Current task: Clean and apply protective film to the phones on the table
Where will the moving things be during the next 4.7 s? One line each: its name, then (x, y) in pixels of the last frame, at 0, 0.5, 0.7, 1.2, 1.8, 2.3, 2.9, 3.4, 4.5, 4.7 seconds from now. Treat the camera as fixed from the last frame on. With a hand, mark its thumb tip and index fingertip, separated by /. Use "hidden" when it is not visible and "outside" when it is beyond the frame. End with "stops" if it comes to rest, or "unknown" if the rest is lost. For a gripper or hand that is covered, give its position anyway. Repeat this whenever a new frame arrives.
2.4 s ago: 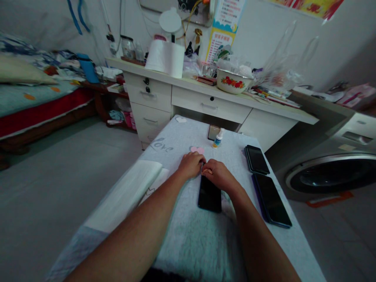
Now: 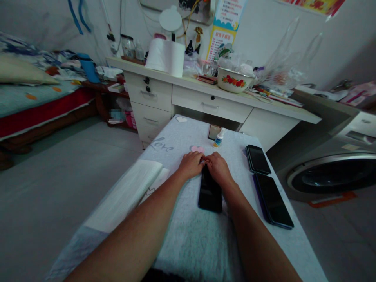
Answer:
right hand: (207, 161)/(204, 161) (216, 163)/(214, 164) (219, 163)/(216, 165) (209, 160)/(206, 163) (217, 163)/(215, 164) (224, 166)/(221, 167) (220, 165)/(218, 166) (217, 164)/(215, 165) (216, 164)/(214, 164) (220, 165)/(217, 166)

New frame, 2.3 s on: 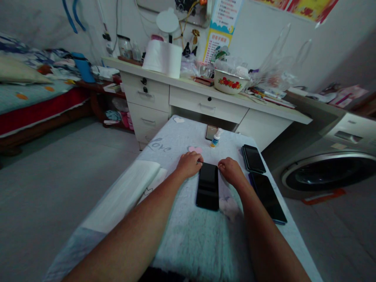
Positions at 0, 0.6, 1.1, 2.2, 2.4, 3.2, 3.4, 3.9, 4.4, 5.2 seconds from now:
small cleaning wipe: hidden hidden hidden hidden hidden (217, 180) (217, 179) (216, 168) (216, 174) (217, 180)
right hand: (221, 165)/(218, 167) (217, 164)/(215, 166) (214, 164)/(212, 165) (213, 163)/(211, 164) (217, 164)/(215, 166) (220, 180)/(218, 181) (220, 179)/(218, 180) (218, 167)/(217, 167) (219, 174)/(217, 174) (220, 181)/(219, 181)

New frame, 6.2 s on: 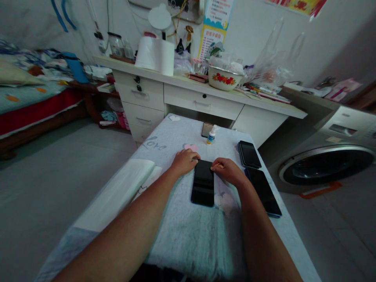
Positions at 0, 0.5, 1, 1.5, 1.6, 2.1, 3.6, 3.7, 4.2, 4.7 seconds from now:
small cleaning wipe: (211, 168) (212, 183) (211, 173) (211, 164) (211, 164) hidden hidden hidden (198, 160) (199, 159)
right hand: (213, 169)/(213, 170) (215, 183)/(214, 183) (213, 173)/(213, 174) (213, 164)/(212, 165) (213, 163)/(212, 164) (213, 161)/(212, 162) (211, 161)/(210, 163) (211, 161)/(209, 162) (201, 157)/(198, 158) (201, 157)/(199, 158)

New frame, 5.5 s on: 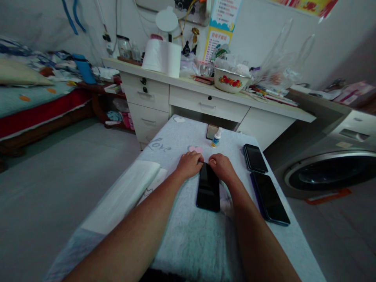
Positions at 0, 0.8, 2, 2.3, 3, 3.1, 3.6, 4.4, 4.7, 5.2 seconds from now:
small cleaning wipe: hidden (201, 161) (201, 164) (201, 164) (201, 174) (201, 171) (200, 179) (204, 168) (207, 164) (202, 171)
right hand: (211, 161)/(209, 163) (204, 161)/(202, 163) (204, 164)/(202, 165) (204, 164)/(202, 165) (204, 173)/(202, 176) (204, 170)/(202, 173) (203, 176)/(201, 180) (207, 167)/(205, 169) (209, 163)/(207, 164) (206, 169)/(203, 172)

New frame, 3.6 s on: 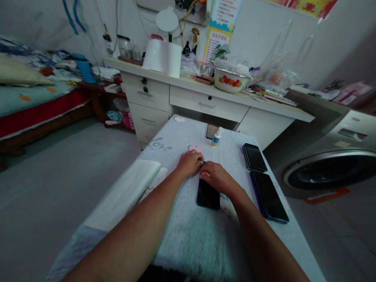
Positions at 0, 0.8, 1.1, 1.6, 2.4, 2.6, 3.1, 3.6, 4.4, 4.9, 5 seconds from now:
small cleaning wipe: (200, 177) (205, 167) (207, 163) (202, 169) (211, 163) (209, 165) (205, 183) (205, 174) (202, 181) (201, 178) (201, 176)
right hand: (204, 175)/(201, 178) (207, 166)/(205, 167) (209, 162)/(208, 163) (206, 167)/(203, 171) (213, 162)/(211, 163) (211, 164)/(209, 165) (208, 182)/(205, 183) (207, 173)/(206, 173) (204, 179)/(202, 182) (203, 177)/(202, 179) (204, 174)/(203, 175)

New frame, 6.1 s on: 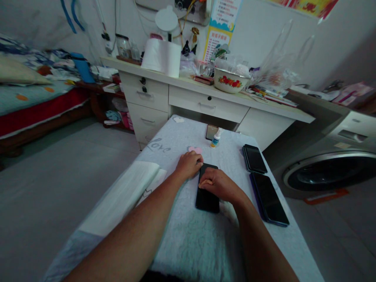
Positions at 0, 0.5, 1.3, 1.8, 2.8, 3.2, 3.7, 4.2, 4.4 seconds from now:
small cleaning wipe: (199, 186) (204, 180) (210, 166) (205, 178) (211, 172) (213, 168) (205, 185) (212, 168) (215, 167)
right hand: (202, 185)/(200, 188) (207, 179)/(205, 180) (212, 165)/(210, 167) (207, 176)/(205, 179) (214, 170)/(212, 171) (216, 167)/(214, 168) (208, 183)/(206, 186) (215, 167)/(213, 168) (218, 166)/(216, 167)

